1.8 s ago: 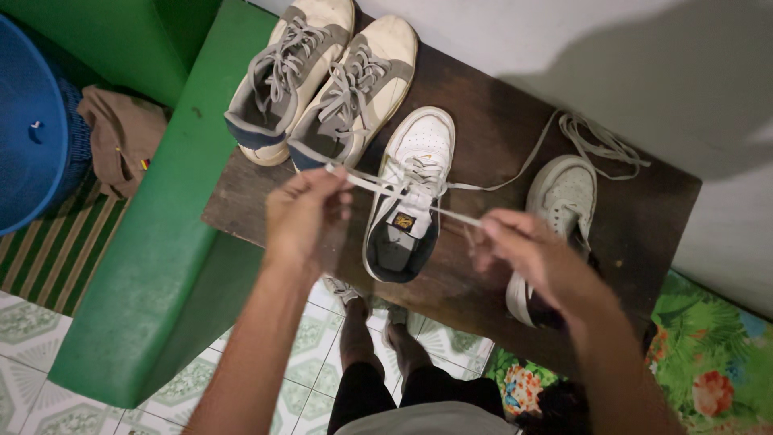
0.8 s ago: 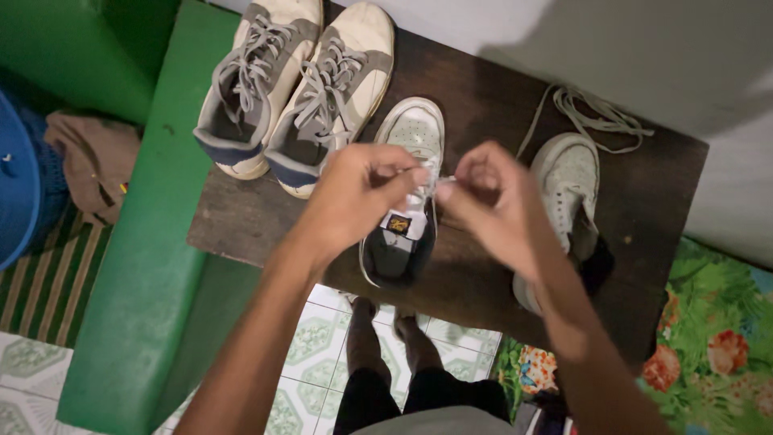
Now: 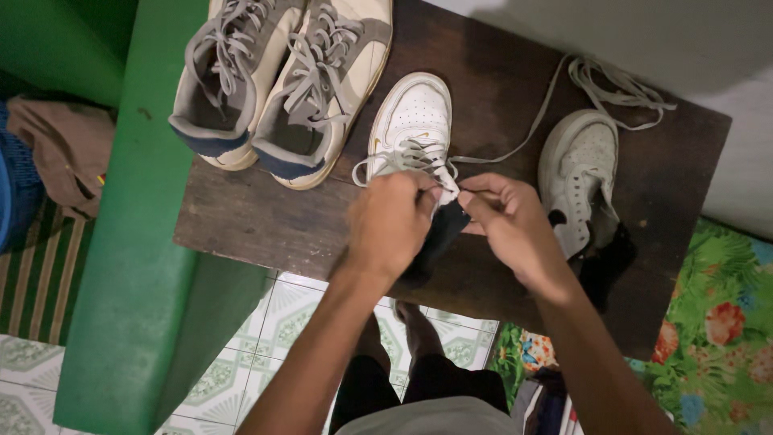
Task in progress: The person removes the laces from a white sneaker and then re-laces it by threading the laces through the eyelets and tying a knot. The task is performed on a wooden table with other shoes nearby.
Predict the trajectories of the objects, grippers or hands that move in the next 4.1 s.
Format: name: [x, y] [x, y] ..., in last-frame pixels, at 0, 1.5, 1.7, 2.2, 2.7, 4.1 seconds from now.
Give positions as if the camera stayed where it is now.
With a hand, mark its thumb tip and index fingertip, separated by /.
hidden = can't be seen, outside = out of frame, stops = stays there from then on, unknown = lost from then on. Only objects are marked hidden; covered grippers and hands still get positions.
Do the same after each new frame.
white sneaker with black swoosh: [413, 167] [426, 171] [424, 172] [425, 186] [418, 186] [435, 199]
white shoelace: [429, 163] [439, 164] [439, 164] [443, 178] [437, 169] [440, 179]
left hand: [436, 192]/[434, 189] [449, 184]/[439, 176] [451, 187]/[438, 179] [453, 225]/[388, 182] [407, 198]/[379, 177] [396, 193]/[387, 173]
right hand: [463, 196]/[455, 192] [505, 214]/[506, 190] [464, 198]/[458, 183] [570, 234]/[571, 229] [455, 195]/[454, 188] [473, 189]/[473, 165]

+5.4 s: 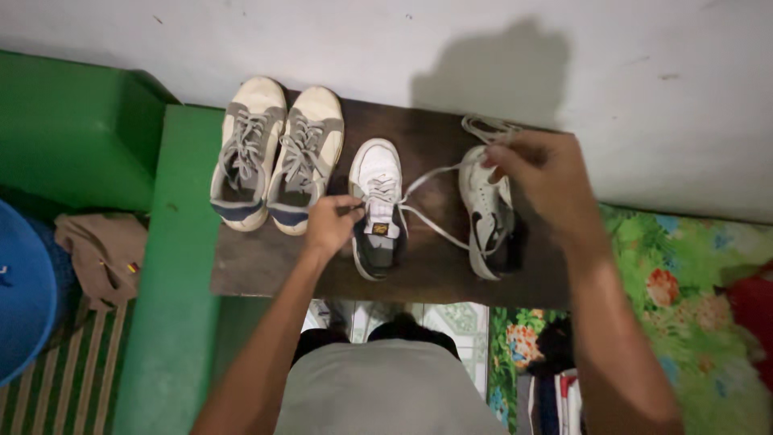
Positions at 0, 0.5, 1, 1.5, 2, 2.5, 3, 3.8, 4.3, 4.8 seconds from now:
white shoelace: [401, 201] [375, 197] [366, 195] [365, 198] [365, 199] [368, 197] [359, 199] [359, 201] [362, 211] [376, 206]
left hand: [360, 213]/[359, 205] [356, 215]/[358, 209] [356, 213]/[362, 205] [355, 216]/[360, 208] [353, 214]/[362, 202] [354, 216]/[362, 207] [354, 215]/[361, 210] [312, 204]/[319, 206] [190, 249]/[189, 254] [356, 223]/[357, 217]
right hand: [492, 156]/[487, 156] [383, 185]/[377, 187] [377, 206]/[370, 204] [371, 210]/[371, 205] [374, 211]/[371, 203] [377, 202]/[374, 201] [362, 210]/[362, 204] [380, 207]/[376, 190] [402, 202]/[401, 191] [382, 243]/[400, 200]

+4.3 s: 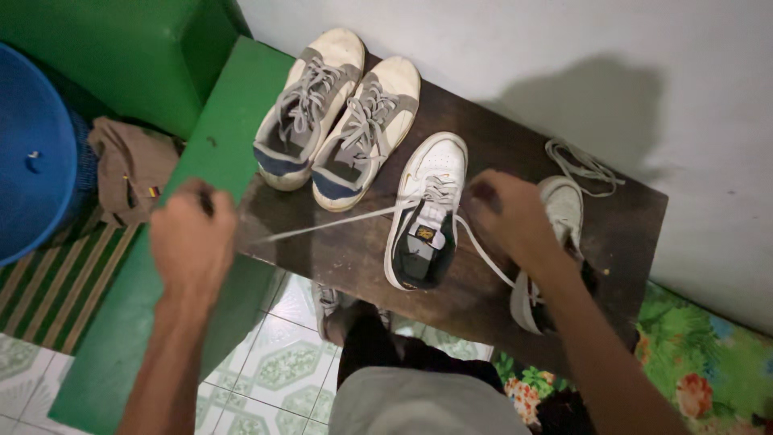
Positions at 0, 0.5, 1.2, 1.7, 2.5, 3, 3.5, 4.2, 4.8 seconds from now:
white sneaker with black swoosh: [426, 211] [425, 219] [424, 215] [424, 215] [433, 210] [450, 221] stops
white shoelace: [423, 202] [436, 201] [431, 208] [432, 202] [436, 201] [436, 201] [436, 204] [448, 205] [458, 204]
left hand: [216, 191]/[213, 196] [407, 214]/[409, 208] [367, 218]/[352, 227] [322, 180]/[316, 195] [403, 212]/[408, 210] [403, 214]/[414, 191] [354, 205]/[355, 203] [398, 206]/[396, 205] [338, 184]/[335, 204]
right hand: [472, 205]/[473, 191] [433, 246]/[465, 202] [485, 236]/[484, 247] [554, 215]/[548, 230] [455, 228]/[459, 212] [471, 237]/[471, 207] [491, 229]/[492, 241] [588, 225]/[579, 242] [719, 205]/[705, 217]

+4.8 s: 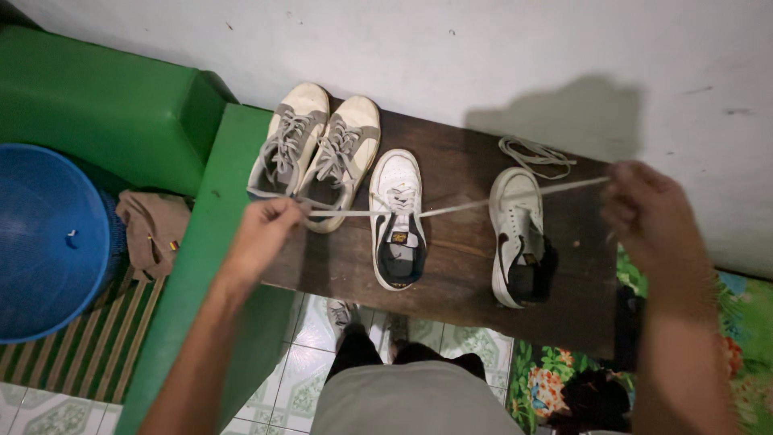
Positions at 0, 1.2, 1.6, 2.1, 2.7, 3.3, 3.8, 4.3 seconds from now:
white shoelace: [402, 208] [394, 207] [384, 165] [414, 176] [429, 192] [423, 187] [424, 179] [421, 197]
left hand: [303, 210]/[304, 227] [320, 145]/[338, 122] [360, 120]/[365, 96] [408, 187]/[404, 171] [424, 172]/[429, 177] [431, 169]/[434, 163] [425, 173]/[430, 163] [413, 197]/[425, 191]
right hand: [624, 169]/[616, 181] [509, 165]/[503, 151] [387, 195]/[382, 199] [418, 158]/[414, 154] [442, 196]/[442, 192] [413, 194]/[407, 191] [428, 207]/[420, 194] [427, 205]/[418, 198]

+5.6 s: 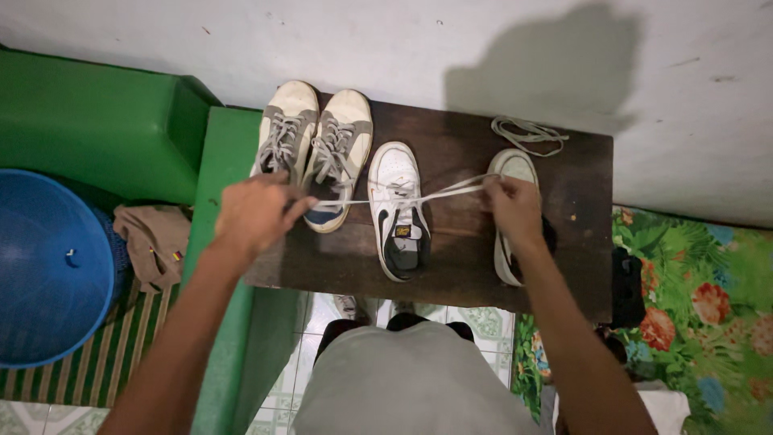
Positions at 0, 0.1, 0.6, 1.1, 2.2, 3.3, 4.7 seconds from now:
left hand: [314, 202]/[298, 201] [305, 204]/[290, 200] [290, 211]/[274, 209] [362, 213]/[374, 191] [403, 184]/[400, 183] [402, 194]/[398, 191] [411, 205]/[411, 196]
right hand: [488, 180]/[484, 187] [508, 175]/[502, 178] [565, 161]/[556, 179] [431, 213]/[426, 186] [406, 200]/[412, 174] [409, 207]/[413, 192] [421, 200]/[409, 204]

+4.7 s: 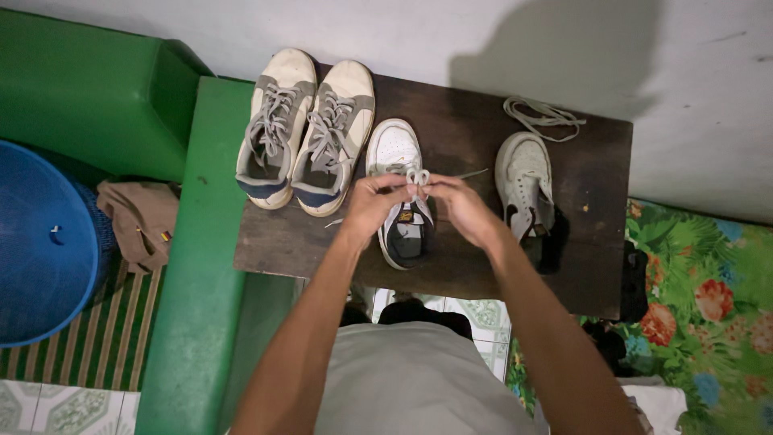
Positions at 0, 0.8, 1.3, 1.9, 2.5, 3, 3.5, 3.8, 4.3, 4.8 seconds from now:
white shoelace: [413, 180] [407, 177] [409, 182] [406, 183] [406, 193] [407, 200] [402, 198] [413, 210] [406, 223] [399, 176]
left hand: [415, 190]/[416, 181] [407, 180]/[403, 178] [405, 194]/[404, 179] [408, 187]/[407, 188] [378, 177]/[370, 185] [371, 192]/[372, 189] [369, 216]/[366, 209] [399, 209]/[396, 206] [396, 242]/[383, 239] [268, 168]/[255, 158]
right hand: [426, 186]/[413, 189] [409, 185]/[409, 168] [416, 191]/[410, 180] [413, 190]/[412, 179] [445, 210]/[446, 207] [457, 220]/[452, 206] [442, 213]/[439, 206] [433, 207]/[429, 204] [413, 247]/[428, 238] [419, 210]/[424, 214]

